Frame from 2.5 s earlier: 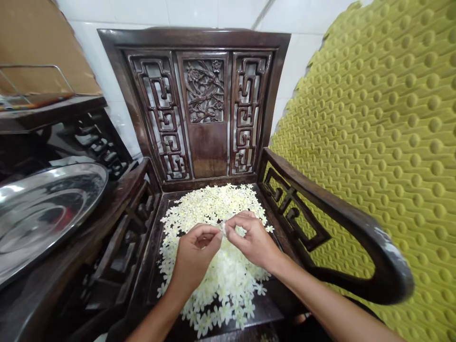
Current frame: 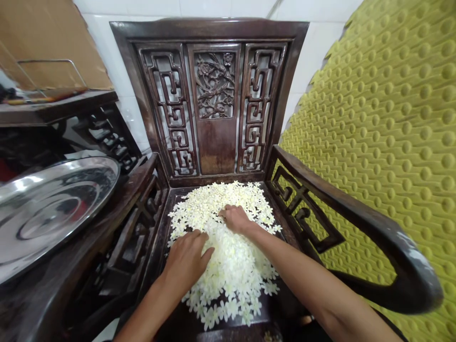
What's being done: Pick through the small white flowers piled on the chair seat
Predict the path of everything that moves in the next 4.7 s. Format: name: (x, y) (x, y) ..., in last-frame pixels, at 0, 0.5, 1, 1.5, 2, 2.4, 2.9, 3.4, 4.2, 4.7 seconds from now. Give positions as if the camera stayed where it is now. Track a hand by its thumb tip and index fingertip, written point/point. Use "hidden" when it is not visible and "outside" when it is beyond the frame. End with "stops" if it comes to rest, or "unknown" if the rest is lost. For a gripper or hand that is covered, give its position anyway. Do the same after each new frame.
small white flower: hidden hidden (224, 214) (225, 228) (228, 233) (228, 230) (227, 231) stops
left hand: (208, 245)/(209, 242) (209, 242)/(209, 239) (208, 239)/(209, 236) (228, 234)/(230, 239) (227, 233)/(231, 240) (228, 232)/(229, 237) (227, 232)/(229, 238) (227, 234)/(227, 241) (225, 231)/(226, 238) (225, 232)/(229, 235)
right hand: (226, 218)/(220, 218) (228, 219)/(226, 221) (223, 214)/(224, 213) (233, 228)/(229, 226) (230, 237)/(228, 235) (231, 235)/(231, 242) (231, 238)/(224, 229) (230, 238)/(227, 240) (229, 238)/(226, 227) (229, 232)/(229, 239)

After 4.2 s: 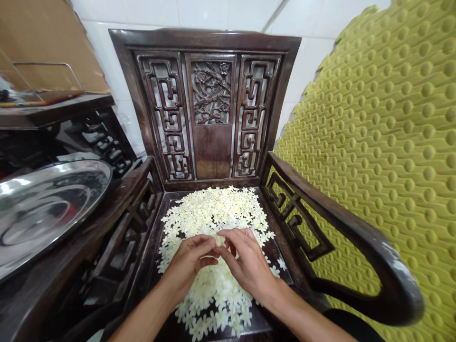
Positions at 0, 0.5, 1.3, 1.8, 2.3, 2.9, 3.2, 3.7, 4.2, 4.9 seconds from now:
small white flower: (219, 240) (216, 242) (222, 239) (225, 236) (224, 242) (218, 236) (221, 237) (216, 243) (223, 251) (221, 242)
left hand: (215, 240)/(217, 246) (215, 240)/(219, 243) (221, 244)/(222, 241) (225, 249)/(226, 238) (222, 241)/(232, 248) (216, 239)/(215, 240) (223, 244)/(223, 238) (220, 245)/(220, 249) (231, 253)/(227, 266) (222, 243)/(225, 245)
right hand: (219, 246)/(217, 235) (219, 241)/(220, 248) (223, 242)/(226, 254) (224, 239)/(231, 253) (222, 240)/(227, 259) (220, 240)/(218, 237) (224, 237)/(221, 241) (218, 244)/(219, 242) (224, 237)/(229, 256) (225, 232)/(220, 242)

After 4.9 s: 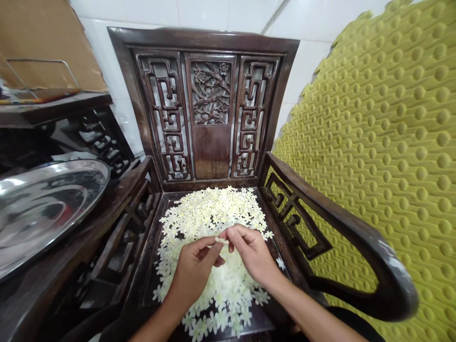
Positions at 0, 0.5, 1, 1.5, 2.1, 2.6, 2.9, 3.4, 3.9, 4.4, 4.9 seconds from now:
small white flower: (222, 241) (221, 242) (227, 249) (218, 241) (220, 240) (223, 241) (219, 238) (221, 242) (220, 240) (219, 244) (222, 244)
left hand: (223, 243)/(226, 245) (224, 245)/(222, 260) (232, 253)/(233, 267) (226, 246)/(226, 259) (224, 246)/(224, 245) (221, 245)/(225, 237) (217, 242)/(220, 239) (225, 246)/(224, 246) (221, 245)/(223, 239) (218, 247)/(220, 255) (227, 246)/(224, 252)
right hand: (226, 231)/(221, 241) (222, 240)/(223, 249) (230, 234)/(234, 252) (218, 244)/(219, 247) (224, 235)/(228, 250) (229, 229)/(227, 253) (222, 239)/(218, 242) (222, 239)/(225, 249) (223, 236)/(222, 242) (222, 239)/(224, 246) (225, 237)/(227, 251)

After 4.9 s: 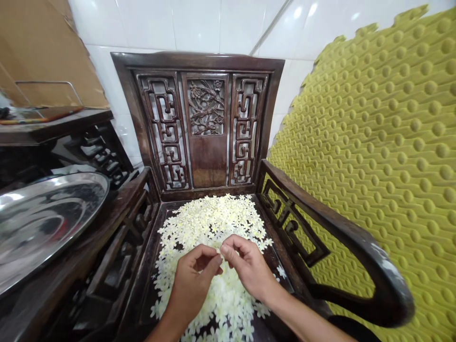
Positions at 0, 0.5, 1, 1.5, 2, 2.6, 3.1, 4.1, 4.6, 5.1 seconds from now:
left hand: (224, 255)/(222, 261) (225, 259)/(225, 251) (220, 258)/(224, 255) (222, 258)/(218, 255) (221, 255)/(221, 261) (219, 255)/(221, 262) (218, 256)/(220, 260) (211, 257)/(215, 264) (211, 253)/(208, 262) (218, 249)/(217, 249)

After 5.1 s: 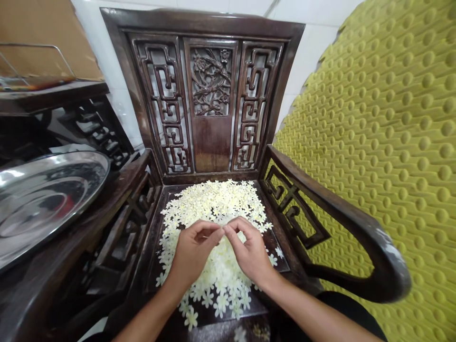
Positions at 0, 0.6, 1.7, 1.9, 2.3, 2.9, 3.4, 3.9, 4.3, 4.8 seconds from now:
small white flower: hidden hidden hidden hidden hidden (214, 209) (216, 228) (214, 232) (216, 233) (221, 236)
left hand: (222, 228)/(220, 228) (226, 234)/(222, 231) (199, 230)/(203, 230) (200, 230)/(201, 228) (198, 230)/(198, 229) (199, 227)/(199, 220) (212, 230)/(219, 236) (211, 233)/(220, 234) (214, 234)/(219, 243) (226, 243)/(225, 254)
right hand: (227, 225)/(227, 238) (228, 225)/(227, 237) (234, 214)/(231, 216) (221, 211)/(220, 211) (220, 211)/(221, 205) (213, 207)/(216, 210) (220, 222)/(219, 224) (212, 237)/(213, 230) (217, 237)/(215, 233) (222, 226)/(228, 244)

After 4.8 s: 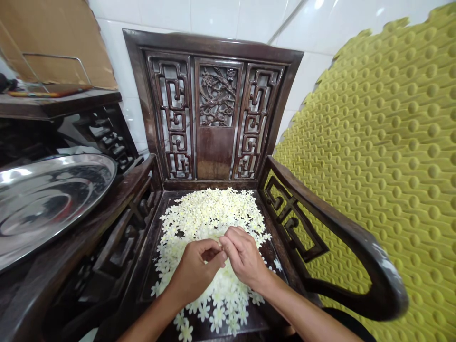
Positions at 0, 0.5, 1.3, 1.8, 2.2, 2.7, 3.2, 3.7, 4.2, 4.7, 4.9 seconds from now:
small white flower: (222, 245) (224, 235) (223, 242) (221, 230) (220, 233) (218, 238) (222, 238) (221, 243) (224, 236) (219, 235) (218, 235)
left hand: (227, 253)/(225, 265) (220, 242)/(222, 247) (226, 245)/(228, 255) (222, 239)/(225, 244) (219, 239)/(219, 234) (222, 241)/(223, 254) (224, 239)/(229, 248) (224, 244)/(226, 257) (225, 239)/(231, 253) (221, 239)/(220, 235) (219, 239)/(220, 237)
right hand: (223, 236)/(228, 253) (233, 223)/(228, 245) (225, 235)/(229, 251) (228, 230)/(222, 236) (225, 235)/(217, 233) (226, 239)/(223, 243) (225, 236)/(231, 240) (225, 239)/(227, 250) (235, 222)/(230, 241) (226, 234)/(221, 236) (226, 237)/(221, 238)

